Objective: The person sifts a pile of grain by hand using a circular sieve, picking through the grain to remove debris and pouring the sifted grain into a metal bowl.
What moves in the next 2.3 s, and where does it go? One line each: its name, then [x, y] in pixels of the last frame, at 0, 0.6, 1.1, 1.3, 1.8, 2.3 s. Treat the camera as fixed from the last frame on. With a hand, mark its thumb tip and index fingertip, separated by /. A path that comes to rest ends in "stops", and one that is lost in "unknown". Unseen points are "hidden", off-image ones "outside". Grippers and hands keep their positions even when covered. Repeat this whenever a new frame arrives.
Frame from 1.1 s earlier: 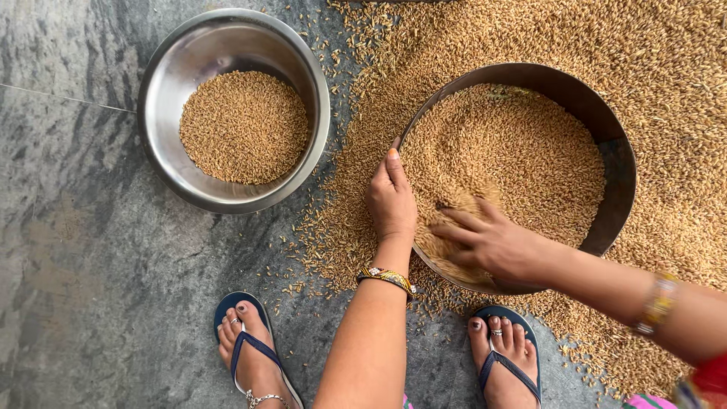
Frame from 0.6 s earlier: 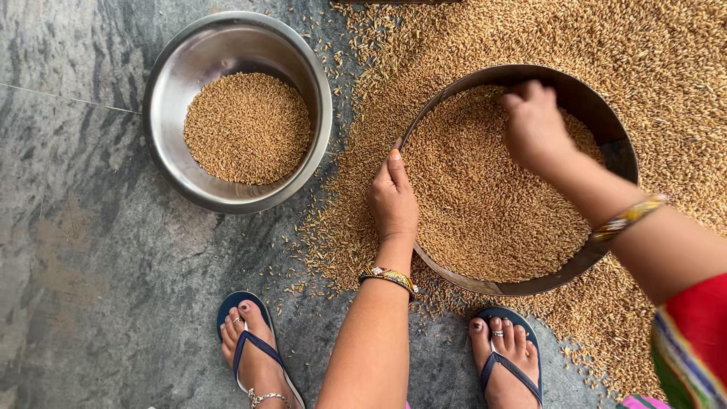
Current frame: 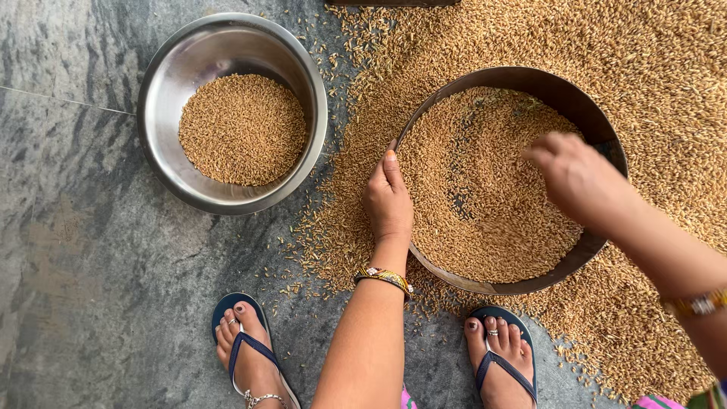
round metal sieve: [509, 180] [510, 180] [513, 182] [502, 167] [489, 99] [205, 8]
left hand: [390, 157]/[398, 149] [389, 152]/[395, 144] [398, 181]/[402, 177] [403, 219]/[395, 210] [363, 203]/[380, 199] [262, 181]/[296, 149]
right hand: [559, 172]/[524, 153] [532, 252]/[498, 229] [612, 218]/[648, 195] [596, 218]/[600, 221] [634, 112]/[644, 50] outside

